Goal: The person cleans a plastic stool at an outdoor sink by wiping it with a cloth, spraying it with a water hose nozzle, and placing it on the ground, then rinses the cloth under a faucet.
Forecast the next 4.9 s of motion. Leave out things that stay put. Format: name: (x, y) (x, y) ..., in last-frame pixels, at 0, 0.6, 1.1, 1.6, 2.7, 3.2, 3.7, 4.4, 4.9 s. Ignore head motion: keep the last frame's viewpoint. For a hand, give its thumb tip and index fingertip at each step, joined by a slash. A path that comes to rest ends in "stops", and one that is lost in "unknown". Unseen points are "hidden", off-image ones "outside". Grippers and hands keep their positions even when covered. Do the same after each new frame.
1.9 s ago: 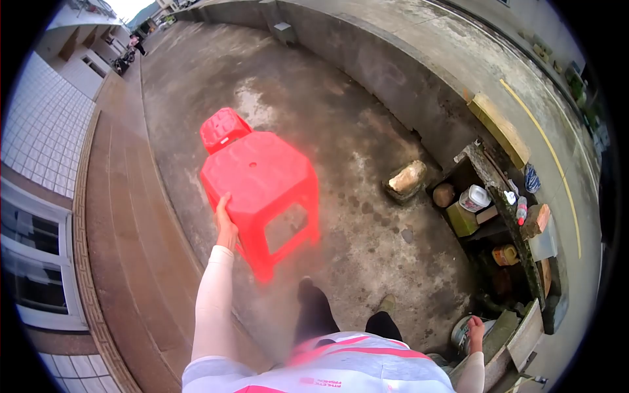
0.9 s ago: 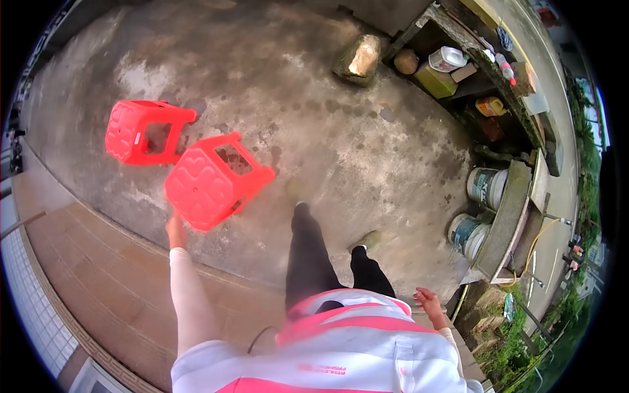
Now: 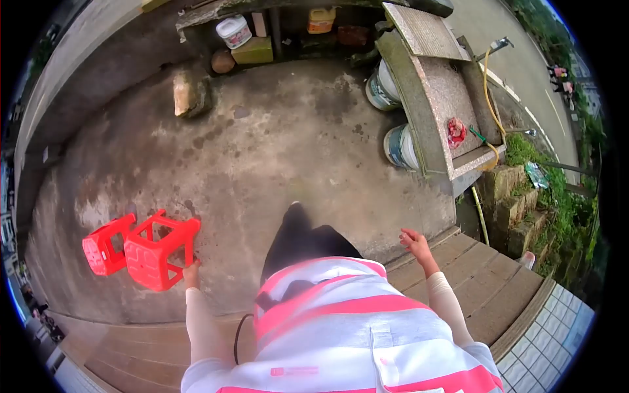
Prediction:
red and white patterned cloth: (455, 133) (455, 133) (455, 133) (455, 133) (446, 96) (442, 93) (442, 93) (442, 93) (432, 93)
yellow hose with green spray nozzle: (498, 133) (498, 133) (498, 133) (498, 133) (485, 155) (502, 172) (494, 157) (472, 118) (458, 106)
left hand: (197, 261)/(196, 261) (376, 88)/(369, 87) (454, 115)/(449, 115) (471, 131)/(463, 126) (443, 107)/(446, 91) (499, 149)/(497, 156) (508, 119)/(507, 119) (453, 70)/(453, 71) (434, 98)/(440, 92)
right hand: (403, 235)/(402, 230) (439, 232)/(438, 229) (471, 167)/(469, 165) (485, 155)/(484, 154) (486, 168)/(491, 164) (502, 162)/(505, 160) (510, 194)/(505, 193) (492, 152)/(488, 154) (465, 155)/(463, 158)

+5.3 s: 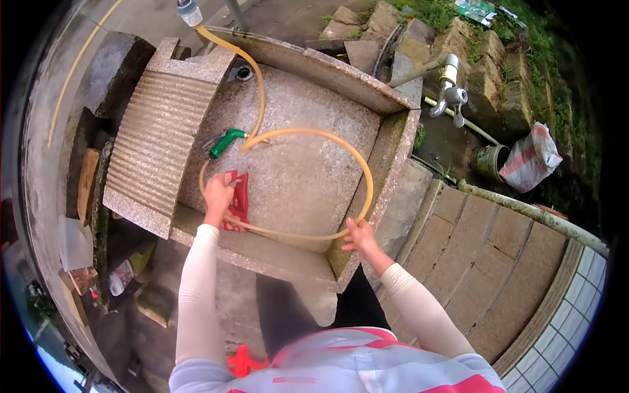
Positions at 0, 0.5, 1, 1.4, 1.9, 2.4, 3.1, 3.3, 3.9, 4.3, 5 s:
red and white patterned cloth: (234, 200) (231, 268) (197, 345) (193, 254) (276, 268) (351, 191) (397, 155) (396, 160) (394, 182) (404, 152) (401, 137)
yellow hose with green spray nozzle: (300, 131) (268, 141) stops
left hand: (233, 179)/(227, 181) (147, 295)/(144, 292) unknown
right hand: (346, 219)/(349, 223) (343, 209)/(339, 204) (266, 221)/(247, 189) (248, 166)/(218, 142) (231, 237)/(218, 229) (453, 120)/(462, 117) (477, 99)/(467, 99) (447, 118)/(456, 114) (452, 117)/(451, 104) (459, 112)/(449, 95) (411, 143)/(407, 116)

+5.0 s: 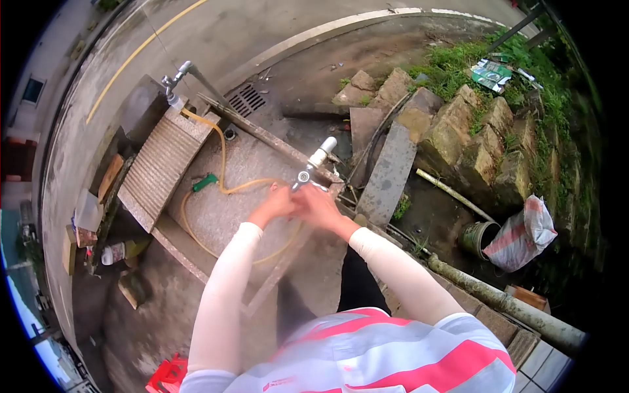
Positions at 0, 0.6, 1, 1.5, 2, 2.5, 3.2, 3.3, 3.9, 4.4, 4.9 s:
red and white patterned cloth: (293, 204) (269, 193) (294, 201) (282, 212) (284, 197) (282, 204) (274, 219) (278, 209) (276, 215) (266, 225) (281, 200)
left hand: (299, 205)/(298, 197) (246, 183)/(251, 180) (292, 193)/(286, 179) (275, 198)/(289, 194) (271, 195)/(282, 202) (278, 199)/(284, 196) (270, 201)/(285, 198) (277, 201)/(287, 197) (265, 210)/(276, 204) (275, 203)/(282, 195) (268, 200)/(283, 200)
right hand: (299, 210)/(297, 189) (298, 203)/(304, 177) (295, 194)/(294, 189) (271, 223)/(273, 216) (301, 185)/(307, 184) (271, 218)/(276, 209) (267, 231)/(270, 222) (273, 208)/(280, 205) (261, 232)/(265, 222) (294, 194)/(295, 178) (302, 179)/(302, 173)

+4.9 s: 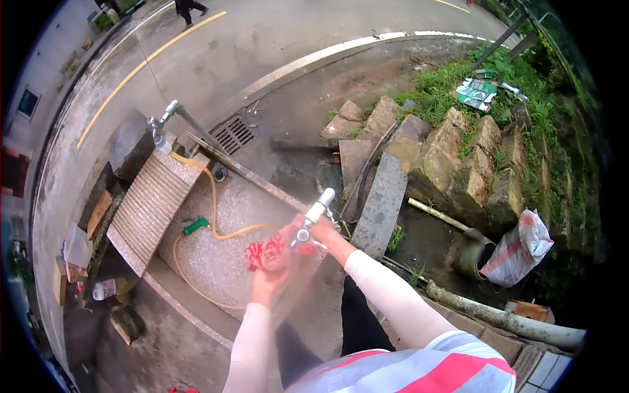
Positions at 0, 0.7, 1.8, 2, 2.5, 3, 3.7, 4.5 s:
red and white patterned cloth: (276, 250) (273, 248) (303, 242) (297, 251) (302, 240) (309, 252) (299, 242) (247, 307)
metal faucet lever handle: (313, 241) (313, 241) (313, 241) (313, 241) (313, 241) (313, 241) (311, 238) (285, 268)
left hand: (264, 251)/(279, 248) (276, 244)/(283, 238) (279, 242)/(288, 240) (266, 259)/(274, 255) (281, 244)/(290, 246) (293, 268)/(294, 256) (282, 237)/(297, 230) (225, 315)/(245, 297)
right hand: (298, 227)/(297, 220) (268, 253)/(274, 245) (286, 239)/(291, 237) (266, 275)/(273, 272) (290, 242)/(293, 239) (304, 264)/(304, 260) (329, 239)/(303, 238) (291, 309)/(294, 274)

